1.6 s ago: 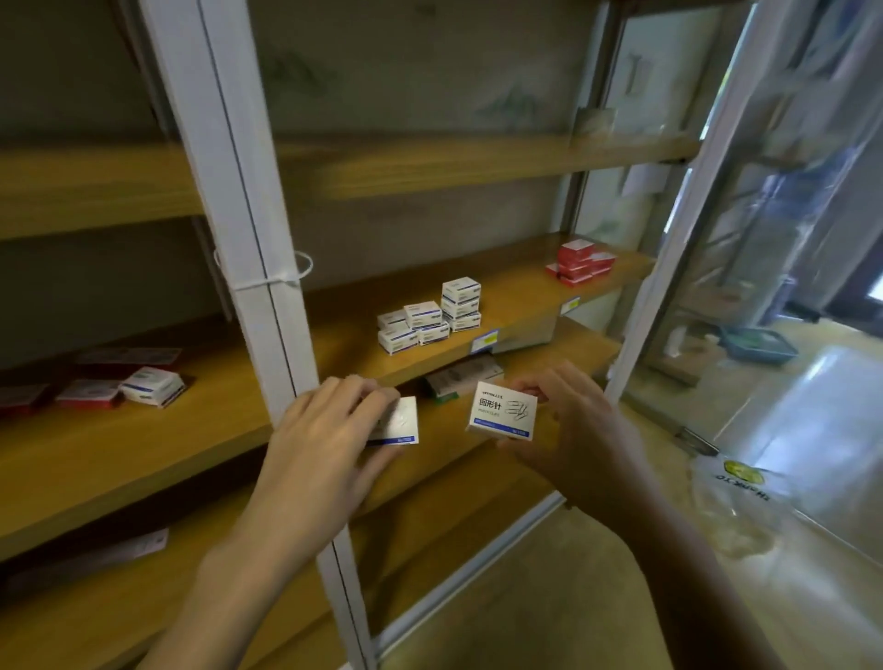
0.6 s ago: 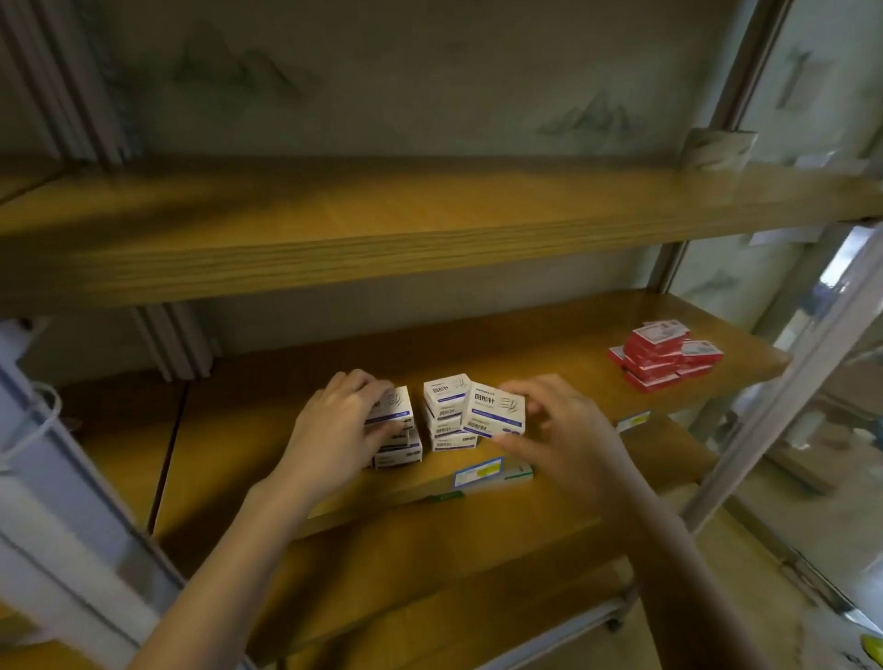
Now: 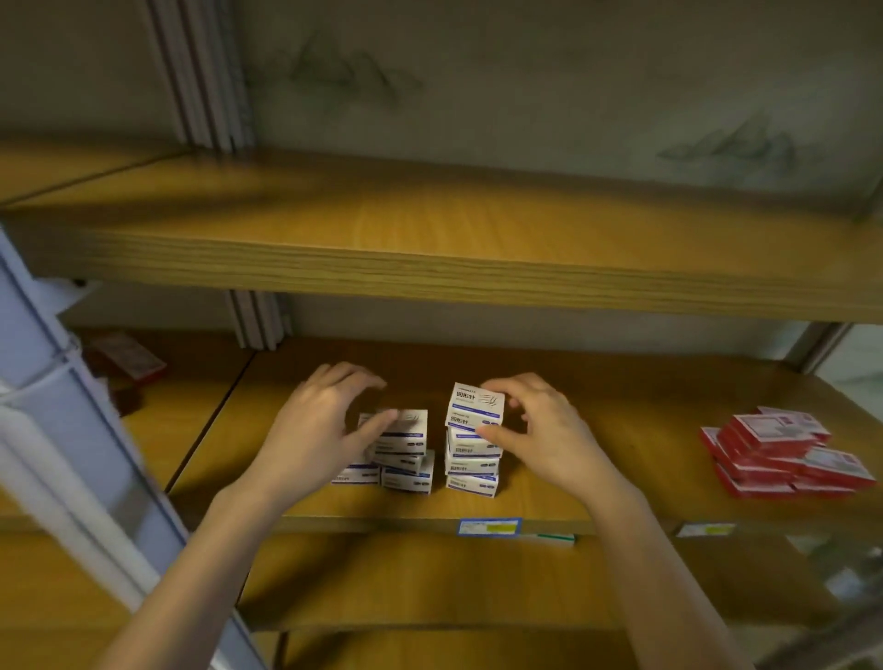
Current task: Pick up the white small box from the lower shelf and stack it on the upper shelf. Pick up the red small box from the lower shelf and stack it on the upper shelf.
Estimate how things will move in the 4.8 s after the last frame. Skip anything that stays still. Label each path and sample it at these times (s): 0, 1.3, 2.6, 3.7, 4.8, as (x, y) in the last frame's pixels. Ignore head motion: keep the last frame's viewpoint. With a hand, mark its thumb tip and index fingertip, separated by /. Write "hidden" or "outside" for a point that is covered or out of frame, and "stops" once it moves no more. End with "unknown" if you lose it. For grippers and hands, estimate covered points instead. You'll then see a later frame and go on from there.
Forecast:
left hand: (401, 408)/(391, 375) outside outside outside outside
right hand: (473, 423)/(476, 375) outside outside outside outside

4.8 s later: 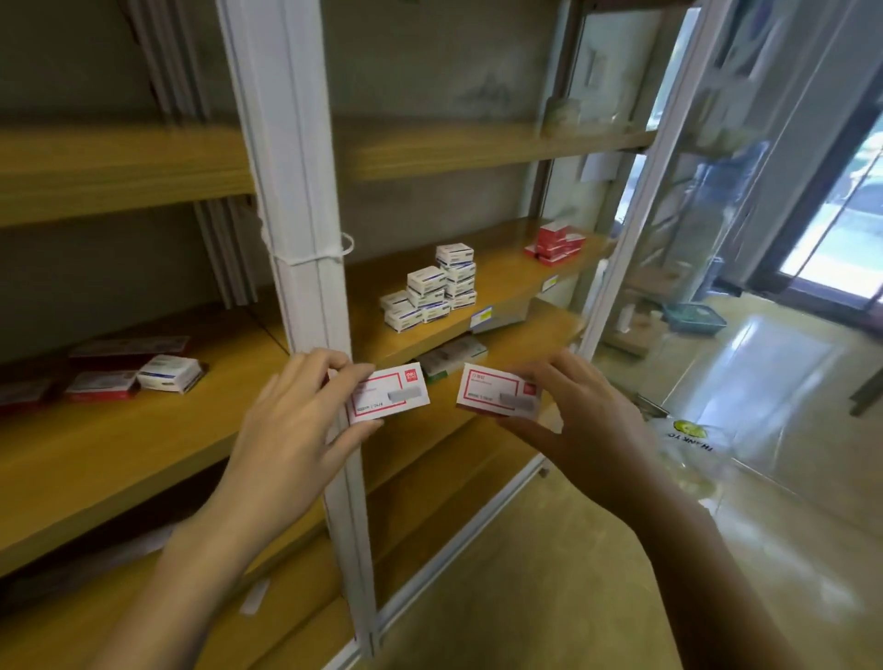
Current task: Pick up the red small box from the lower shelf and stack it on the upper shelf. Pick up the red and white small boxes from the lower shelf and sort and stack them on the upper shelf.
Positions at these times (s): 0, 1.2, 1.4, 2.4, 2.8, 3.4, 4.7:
small red and white box: (388, 392) (569, 224) (570, 214) (527, 234) hidden hidden hidden
small red and white box: (498, 392) (615, 241) (612, 226) (563, 213) (556, 220) hidden hidden
left hand: (374, 435)/(370, 373) (568, 234)/(561, 206) (568, 223)/(559, 199) (523, 245)/(518, 233) (526, 245)/(518, 230) (531, 228)/(513, 228) (313, 459)/(257, 445)
right hand: (496, 421)/(497, 369) (614, 254)/(614, 232) (611, 235)/(610, 217) (562, 220)/(554, 208) (554, 226)/(544, 218) (557, 200)/(537, 189) (330, 397)/(284, 384)

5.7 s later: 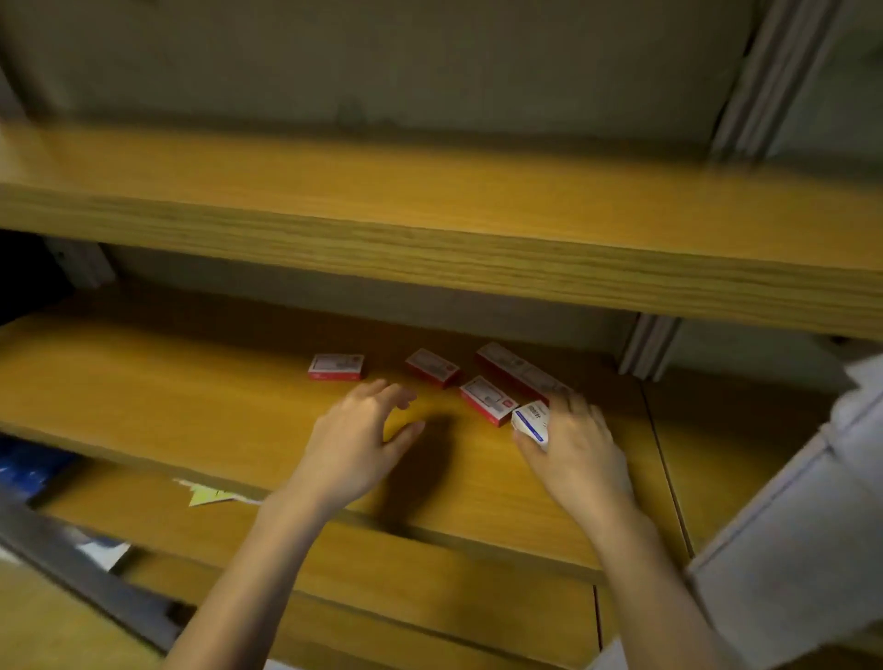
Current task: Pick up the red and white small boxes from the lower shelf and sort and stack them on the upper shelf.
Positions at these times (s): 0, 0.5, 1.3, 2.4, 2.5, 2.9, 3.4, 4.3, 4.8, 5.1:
small white box with blue stripe: (535, 421) (538, 437) (597, 542) outside outside outside outside outside stops
small red and white box: (432, 366) (431, 367) (475, 436) outside outside outside outside outside outside outside
left hand: (428, 415)/(421, 387) (420, 375)/(427, 339) (465, 454)/(493, 400) outside outside outside outside outside outside outside
right hand: (511, 420)/(543, 383) (517, 433)/(546, 407) (550, 544)/(603, 476) unknown

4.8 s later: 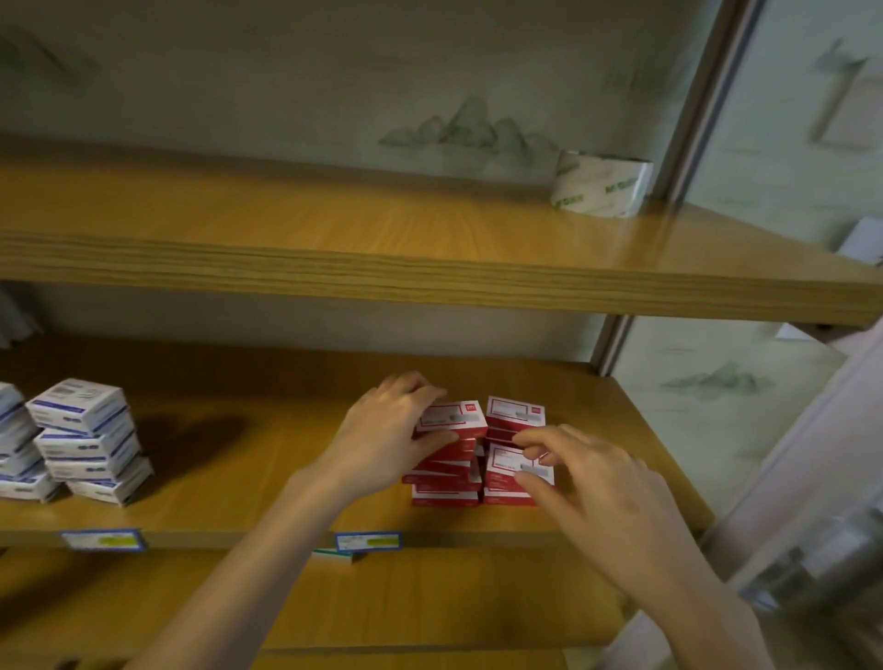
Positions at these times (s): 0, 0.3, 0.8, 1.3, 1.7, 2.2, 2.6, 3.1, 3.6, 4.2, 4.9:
left hand: (461, 429)/(454, 377) (386, 422)/(375, 379) outside unknown
right hand: (504, 469)/(501, 426) (413, 469)/(407, 426) outside outside unknown

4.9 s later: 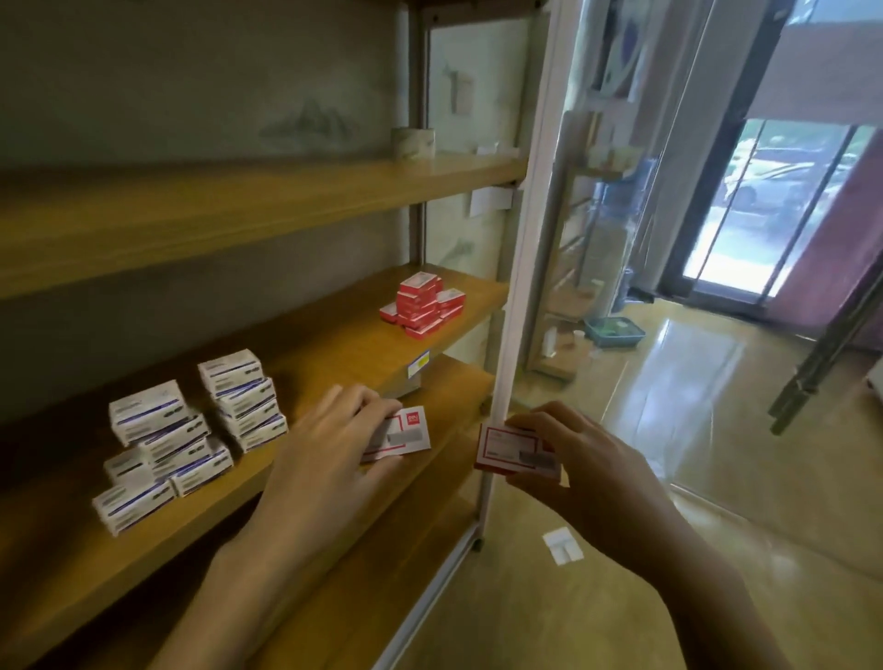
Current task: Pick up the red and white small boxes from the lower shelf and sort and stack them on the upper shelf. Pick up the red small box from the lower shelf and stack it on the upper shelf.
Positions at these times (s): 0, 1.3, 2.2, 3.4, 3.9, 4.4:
small red and white box: (393, 434) (418, 252) (422, 270) hidden hidden hidden
small red and white box: (519, 453) (450, 287) stops
left hand: (416, 449)/(412, 390) (434, 254)/(414, 239) (434, 265)/(412, 260) unknown
right hand: (501, 479)/(496, 416) (448, 292)/(434, 274) (462, 269)/(447, 254) outside unknown

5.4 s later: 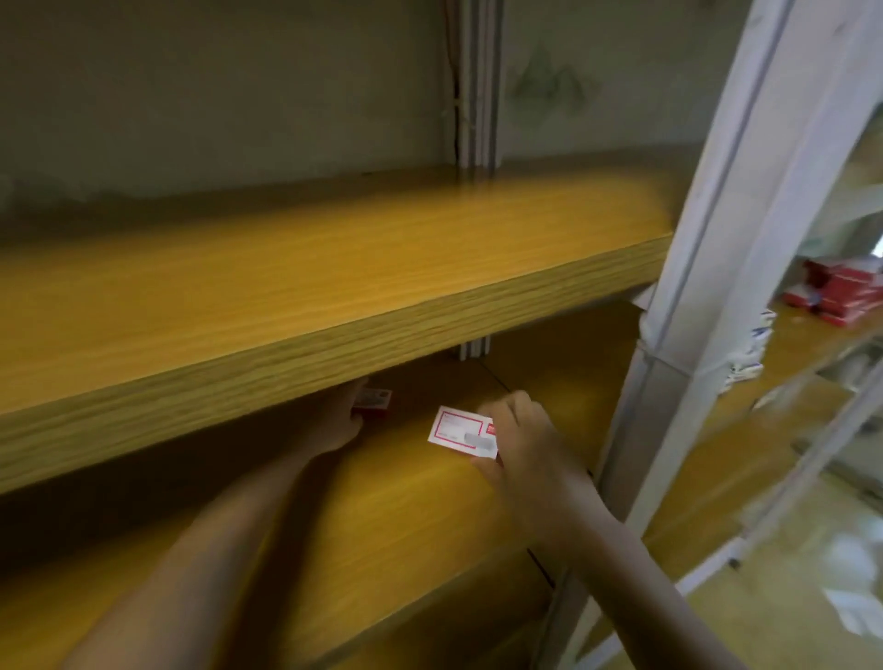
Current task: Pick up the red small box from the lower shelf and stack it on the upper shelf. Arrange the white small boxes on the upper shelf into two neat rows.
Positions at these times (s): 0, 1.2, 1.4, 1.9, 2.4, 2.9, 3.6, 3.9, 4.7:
small red and white box: (370, 401) (841, 512) outside outside outside outside (858, 261) (858, 261) hidden
small red and white box: (465, 432) outside outside outside outside outside outside outside hidden
left hand: (360, 412)/(364, 368) outside/(868, 492) outside outside outside outside outside/(867, 236) outside/(870, 258) (779, 329)/(730, 306)
right hand: (465, 446)/(470, 405) outside outside outside outside outside outside outside (801, 309)/(771, 277)

